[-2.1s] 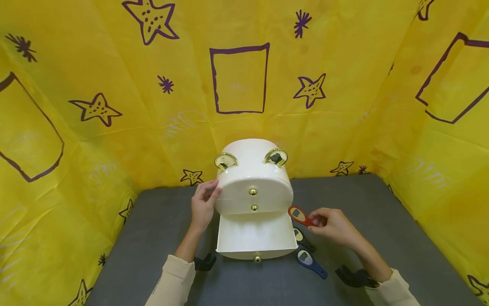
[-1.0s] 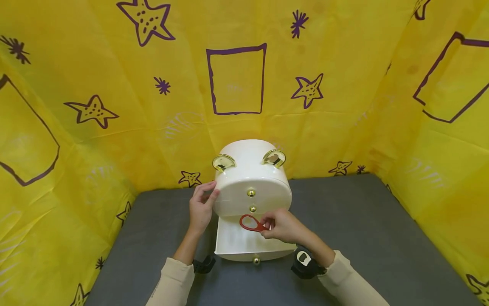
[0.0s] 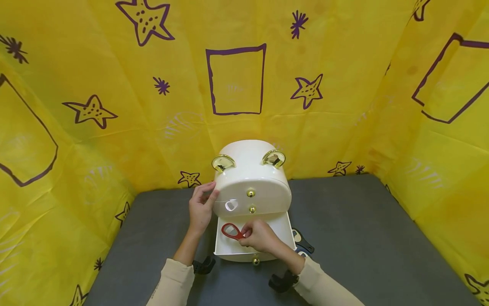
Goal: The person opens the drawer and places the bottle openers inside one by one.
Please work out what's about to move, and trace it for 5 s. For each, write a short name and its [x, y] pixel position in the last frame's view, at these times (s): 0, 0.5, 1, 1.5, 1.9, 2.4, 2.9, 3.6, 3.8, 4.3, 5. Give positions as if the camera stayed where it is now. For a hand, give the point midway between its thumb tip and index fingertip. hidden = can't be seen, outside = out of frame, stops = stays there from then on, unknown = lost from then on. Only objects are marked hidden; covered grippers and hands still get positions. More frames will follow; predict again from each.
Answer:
red bottle opener: [236, 234] [233, 236] [235, 239] [256, 236] stops
black bottle opener: [301, 241] [301, 241] [301, 241] [301, 241] [301, 241] [301, 241] [301, 241] [300, 238] [300, 238] [303, 236] [302, 224]
right hand: [239, 243] [236, 246] [233, 244] [255, 233] [283, 217] [294, 226] [302, 244] [303, 248] [305, 249] [305, 246] [305, 234]

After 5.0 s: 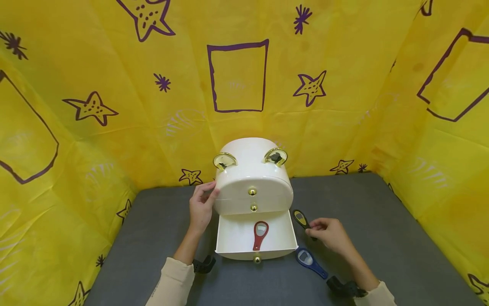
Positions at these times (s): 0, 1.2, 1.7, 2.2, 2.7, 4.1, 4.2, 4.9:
black bottle opener: [304, 223] [271, 223] [251, 229] [240, 231] [234, 235] [248, 238] stops
right hand: [307, 233] [274, 233] [254, 238] [242, 240] [236, 244] [272, 235] [276, 235] [301, 252]

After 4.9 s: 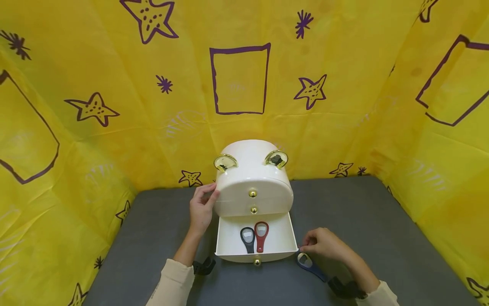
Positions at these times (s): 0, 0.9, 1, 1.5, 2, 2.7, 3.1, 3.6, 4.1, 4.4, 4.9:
blue bottle opener: [310, 266] [310, 264] [309, 264] [309, 264] [307, 266] [312, 251] [313, 247] [314, 239] [287, 224] [263, 224] [239, 231]
right hand: [301, 254] [318, 276] [319, 276] [321, 277] [317, 277] [317, 265] [319, 259] [318, 252] [292, 237] [269, 237] [242, 241]

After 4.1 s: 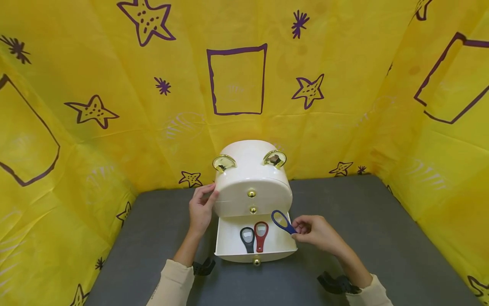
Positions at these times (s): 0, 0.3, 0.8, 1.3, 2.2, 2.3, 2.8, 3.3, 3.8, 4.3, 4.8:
blue bottle opener: [285, 224] [261, 224] [238, 231] [232, 236] [248, 248] [250, 249] [250, 241] stops
right hand: [291, 236] [268, 237] [241, 241] [236, 247] [233, 248] [236, 246] [246, 242] [253, 244] [257, 251] [264, 277] [264, 280]

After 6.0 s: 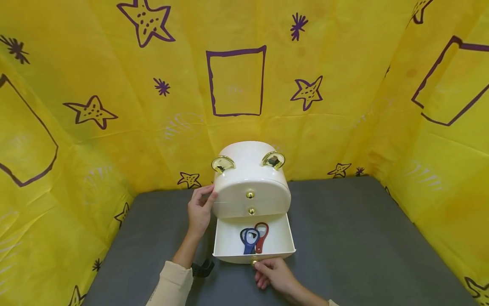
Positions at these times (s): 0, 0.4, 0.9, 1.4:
red bottle opener: [261, 236] [260, 230] [259, 224] hidden
black bottle opener: [243, 238] [243, 231] [243, 224] hidden
blue bottle opener: [250, 241] [250, 235] [250, 227] hidden
white drawer with gold knob: [254, 242] [253, 236] [253, 230] [252, 224]
right hand: [250, 271] [250, 260] [249, 250] [248, 238]

